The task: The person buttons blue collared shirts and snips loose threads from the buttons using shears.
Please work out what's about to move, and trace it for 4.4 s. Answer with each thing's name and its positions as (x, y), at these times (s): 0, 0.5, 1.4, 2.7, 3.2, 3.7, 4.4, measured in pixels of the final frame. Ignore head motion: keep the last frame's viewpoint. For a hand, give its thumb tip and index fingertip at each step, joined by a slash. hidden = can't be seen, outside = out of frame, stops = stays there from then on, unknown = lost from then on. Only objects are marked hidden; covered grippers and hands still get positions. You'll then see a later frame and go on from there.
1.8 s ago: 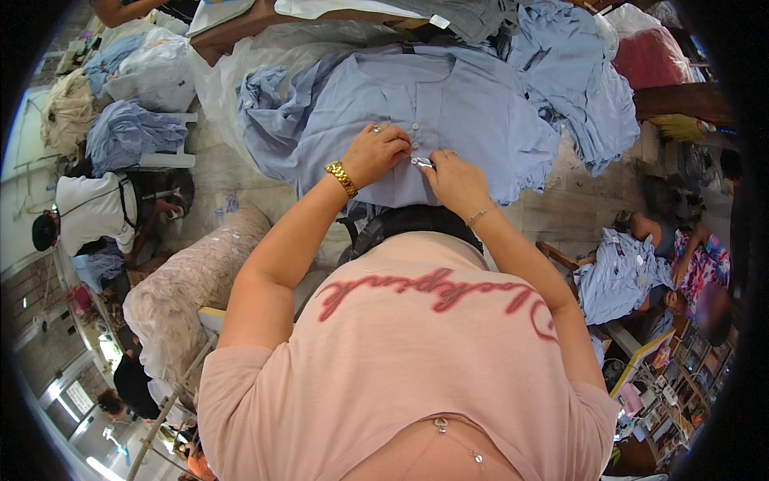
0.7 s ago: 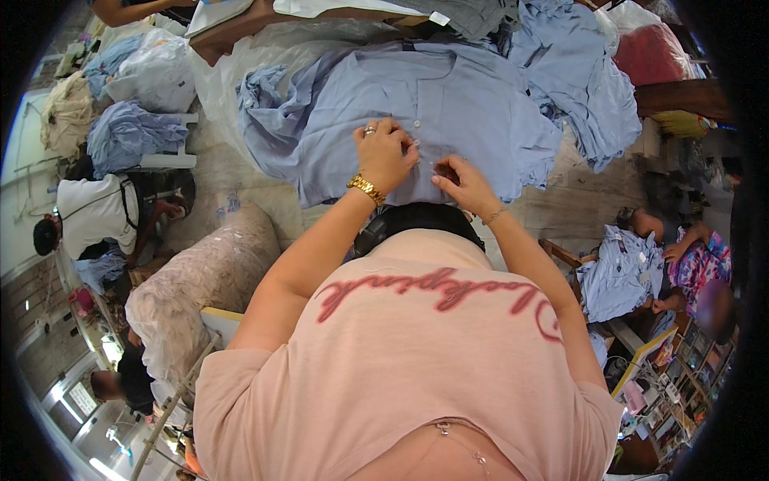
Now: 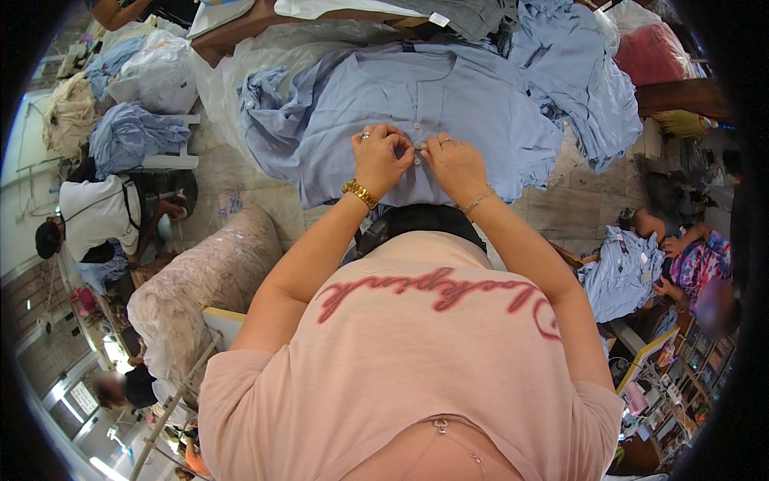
small metal thread snips: (423, 147) (434, 140) (435, 127) (423, 167) (456, 126) (598, 333) (468, 141)
left hand: (409, 151)/(405, 148) (406, 116)/(420, 110) (376, 67)/(378, 62) (389, 125)/(391, 122) (398, 138)/(392, 124) (402, 141)/(395, 132) (403, 133)/(403, 133)
right hand: (427, 154)/(435, 149) (435, 146)/(444, 141) (436, 127)/(444, 126) (429, 168)/(426, 159) (440, 125)/(441, 126) (630, 343)/(557, 405) (451, 141)/(441, 142)

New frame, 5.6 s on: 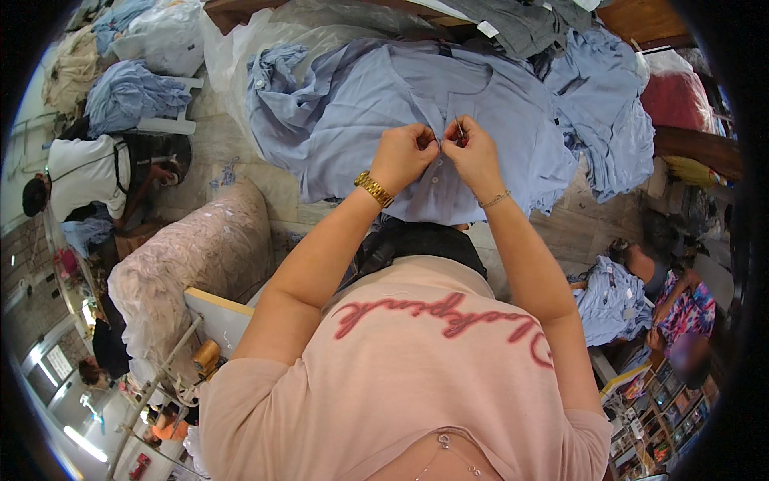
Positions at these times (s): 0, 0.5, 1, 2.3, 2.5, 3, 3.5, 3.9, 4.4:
right hand: (447, 141)/(450, 137) (447, 140)/(450, 135) (449, 138)/(455, 132) (444, 141)/(456, 133) (442, 142)/(454, 133) (441, 141)/(454, 131) (441, 141)/(453, 130) (442, 141)/(452, 132) (440, 126)/(443, 133)

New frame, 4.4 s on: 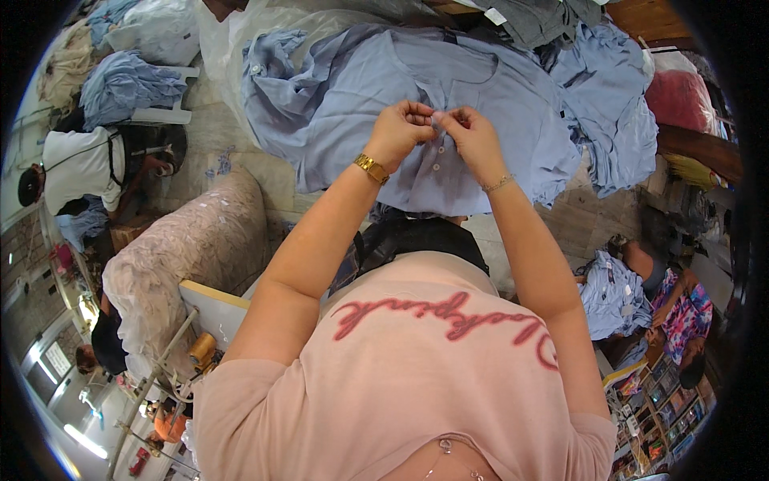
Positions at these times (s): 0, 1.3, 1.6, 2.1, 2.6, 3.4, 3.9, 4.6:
small metal thread snips: hidden (462, 112) (496, 153) (473, 148) (470, 134) (476, 153) (482, 140) (481, 134)
left hand: (435, 132)/(430, 112) (434, 124)/(424, 108) (403, 116)/(400, 101) (432, 127)/(437, 120) (445, 124)/(442, 116) (449, 125)/(445, 116) (448, 126)/(443, 118) (453, 128)/(454, 113)
right hand: (443, 115)/(446, 122) (443, 110)/(444, 122) (491, 128)/(478, 127) (457, 137)/(454, 137) (447, 135)/(453, 136) (459, 135)/(457, 136) (456, 136)/(469, 128) (456, 135)/(473, 123)

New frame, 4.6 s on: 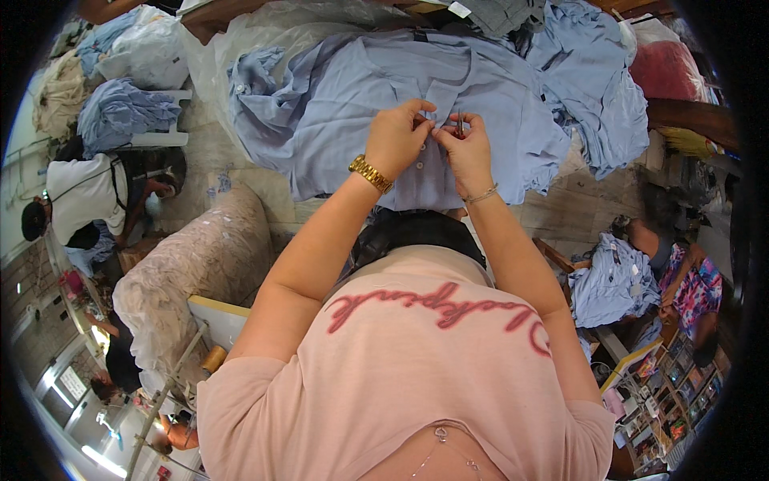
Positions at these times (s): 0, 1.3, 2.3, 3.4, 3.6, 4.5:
small metal thread snips: (460, 126) (462, 126) (452, 122) (456, 124) (456, 122) (441, 132)
right hand: (435, 130)/(452, 117) (435, 125)/(449, 118) (433, 117)/(431, 124) stops

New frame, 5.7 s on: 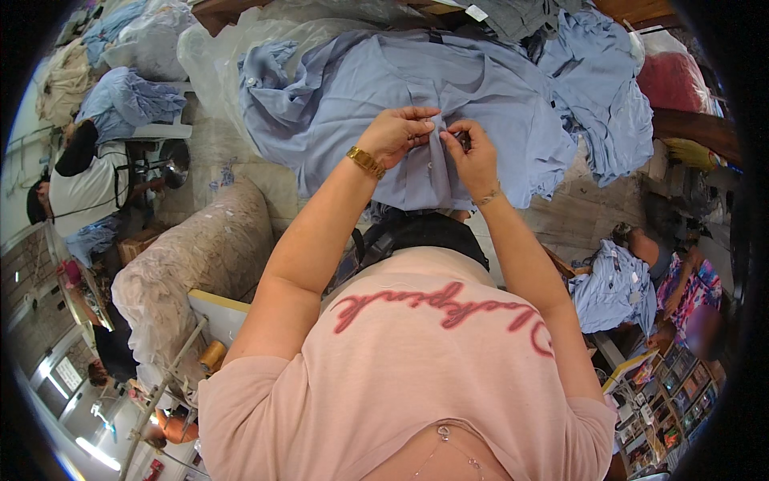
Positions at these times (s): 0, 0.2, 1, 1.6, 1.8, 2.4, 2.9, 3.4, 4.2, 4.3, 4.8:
light blue button shirt: (435, 125) (435, 126) (438, 129) (441, 111) (436, 119) (437, 134) (435, 135) (437, 134) (436, 121) stops
small metal thread snips: (463, 139) (467, 136) (504, 85) (531, 48) (522, 87) (482, 200) (486, 199) (481, 218) (544, 193) (534, 214) (533, 216)
left hand: (431, 122)/(436, 114) (431, 123)/(435, 113) (412, 86)/(412, 72) (363, 0)/outside (357, 148)/(368, 149) (381, 166)/(396, 157) (369, 151)/(374, 137) (397, 136)/(395, 115) (317, 140)/(312, 131) (318, 153)/(317, 151) (315, 153)/(305, 152)
right hand: (449, 134)/(452, 129) (453, 127)/(455, 122) (465, 106)/(459, 91) (518, 53)/(520, 47) (519, 160)/(505, 151) (480, 199)/(476, 188) (486, 199)/(478, 187) (484, 215)/(480, 209) (549, 180)/(545, 174) (543, 194)/(540, 189) (534, 193)/(535, 198)

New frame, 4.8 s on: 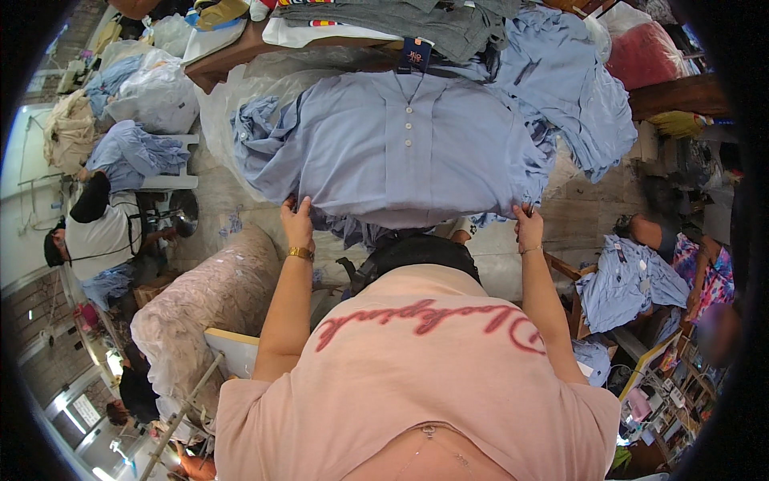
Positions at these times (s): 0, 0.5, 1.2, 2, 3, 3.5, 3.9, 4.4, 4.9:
light blue button shirt: (406, 150) (414, 153) (515, 29) (603, 200) (572, 93) (582, 91) (571, 83) stops
small metal thread snips: (520, 224) (534, 236) hidden hidden hidden (596, 192) (576, 221) (513, 214) (549, 227)
light blue button shirt: hidden hidden (434, 160) (434, 160) (434, 160) (434, 160) (434, 160) (407, 151) (427, 150)
left hand: (307, 194)/(299, 194) (302, 203)/(305, 204) outside (522, 61)/(533, 26) (524, 68)/(520, 63) (538, 46)/(548, 33) (500, 67)/(506, 60) (324, 184)/(312, 178) (301, 170)/(310, 166)
right hand: (518, 202)/(520, 206) (546, 208)/(544, 213) unknown

